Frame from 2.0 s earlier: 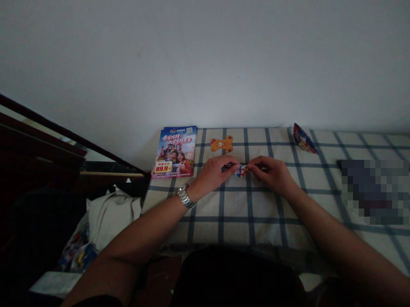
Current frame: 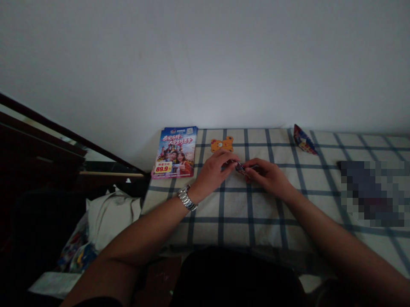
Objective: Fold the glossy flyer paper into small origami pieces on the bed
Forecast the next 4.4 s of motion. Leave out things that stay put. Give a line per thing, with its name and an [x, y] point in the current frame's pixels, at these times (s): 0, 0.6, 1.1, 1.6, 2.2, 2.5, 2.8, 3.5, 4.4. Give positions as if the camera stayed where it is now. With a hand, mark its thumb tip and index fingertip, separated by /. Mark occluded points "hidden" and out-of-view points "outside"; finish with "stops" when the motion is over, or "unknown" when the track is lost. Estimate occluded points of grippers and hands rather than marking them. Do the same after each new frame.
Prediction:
left hand: [236, 164]/[239, 163] [242, 170]/[242, 153] [247, 183]/[248, 162] [246, 174]/[243, 150] [244, 170]/[245, 156] stops

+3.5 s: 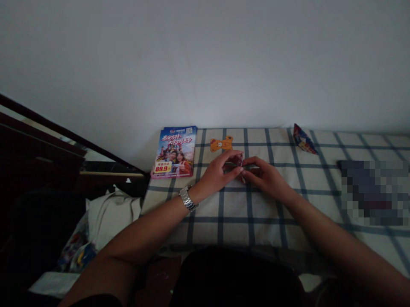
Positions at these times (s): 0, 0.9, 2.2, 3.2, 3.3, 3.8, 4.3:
left hand: [244, 170]/[243, 156] [241, 170]/[243, 156] [237, 167]/[248, 162] [239, 169]/[250, 164] [240, 168]/[249, 162] [240, 164]/[239, 158] [241, 168]/[240, 163]
right hand: [243, 173]/[241, 166] [246, 170]/[242, 163] [249, 163]/[246, 161] [247, 168]/[247, 159] [247, 168]/[247, 159] [245, 172]/[244, 161] [245, 169]/[243, 169]

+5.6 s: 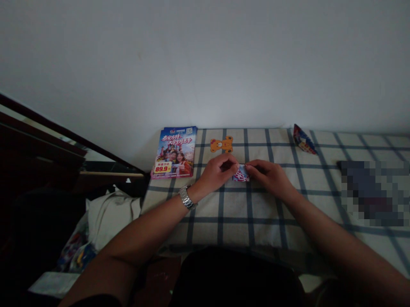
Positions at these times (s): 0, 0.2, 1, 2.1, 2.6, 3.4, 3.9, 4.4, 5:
small folded glossy flyer paper: [241, 173] [241, 175] [241, 176] [242, 175] [245, 171] [242, 175] [240, 169] [240, 170] [243, 165]
right hand: [246, 168]/[243, 171] [246, 169]/[243, 173] [246, 169]/[244, 175] [246, 169]/[245, 174] [248, 164]/[248, 172] [246, 170]/[245, 176] [244, 179]/[242, 163] [245, 176]/[239, 169] [248, 167]/[244, 167]

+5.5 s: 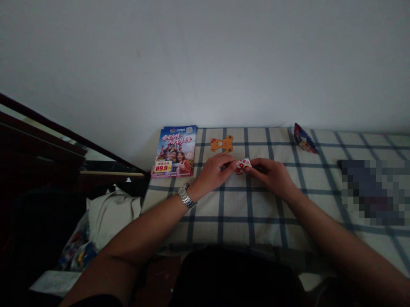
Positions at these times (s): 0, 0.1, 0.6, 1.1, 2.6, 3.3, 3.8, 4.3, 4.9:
small folded glossy flyer paper: [242, 165] [242, 166] [242, 168] [242, 170] [244, 166] [243, 168] [241, 172] [239, 176] [238, 177]
right hand: [245, 169]/[244, 167] [245, 169]/[244, 167] [245, 170]/[244, 170] [246, 171]/[245, 172] [248, 164]/[247, 167] [248, 166]/[245, 168] [245, 171]/[243, 174] [245, 172]/[243, 176] [244, 174]/[241, 179]

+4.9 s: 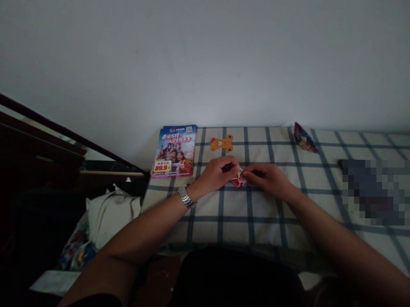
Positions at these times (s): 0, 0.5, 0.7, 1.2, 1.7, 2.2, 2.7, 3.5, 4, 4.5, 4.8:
small folded glossy flyer paper: [238, 177] [239, 175] [239, 177] [240, 178] [239, 175] [243, 169] [243, 169] [245, 164] [239, 167] [240, 171] [241, 171]
left hand: [241, 167]/[238, 172] [242, 166]/[240, 169] [242, 168]/[240, 171] [243, 168]/[240, 171] [242, 165]/[239, 168] [241, 167]/[236, 172] [240, 166]/[236, 172] [240, 162]/[238, 162] [237, 160]/[236, 163] [241, 165]/[238, 165] [240, 164]/[238, 165]
right hand: [244, 174]/[241, 178] [245, 171]/[244, 177] [244, 173]/[243, 178] [244, 173]/[243, 180] [244, 173]/[242, 177] [247, 167]/[245, 170] [246, 166]/[245, 171] [249, 164]/[247, 164] [243, 174]/[244, 176] [245, 170]/[246, 175] [245, 170]/[246, 175]

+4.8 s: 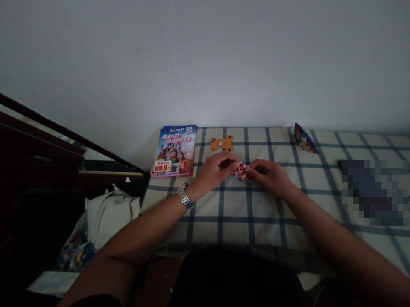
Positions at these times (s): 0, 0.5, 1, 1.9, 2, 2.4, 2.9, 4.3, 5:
small folded glossy flyer paper: [241, 171] [239, 176] [240, 175] [242, 161] [241, 160] [240, 162] stops
left hand: [240, 164]/[238, 166] [242, 170]/[240, 172] [242, 169]/[240, 171] [231, 154]/[230, 154] [230, 153]/[229, 153] [230, 153]/[228, 154] [230, 155]/[230, 156] [237, 173]/[240, 167] [237, 174]/[238, 170]
right hand: [245, 170]/[246, 175] [244, 174]/[242, 174] [245, 172]/[244, 175] [253, 159]/[253, 160] [254, 158]/[253, 159] [251, 164]/[249, 158] [249, 170]/[245, 167] [249, 169]/[248, 168] [246, 173]/[243, 169]

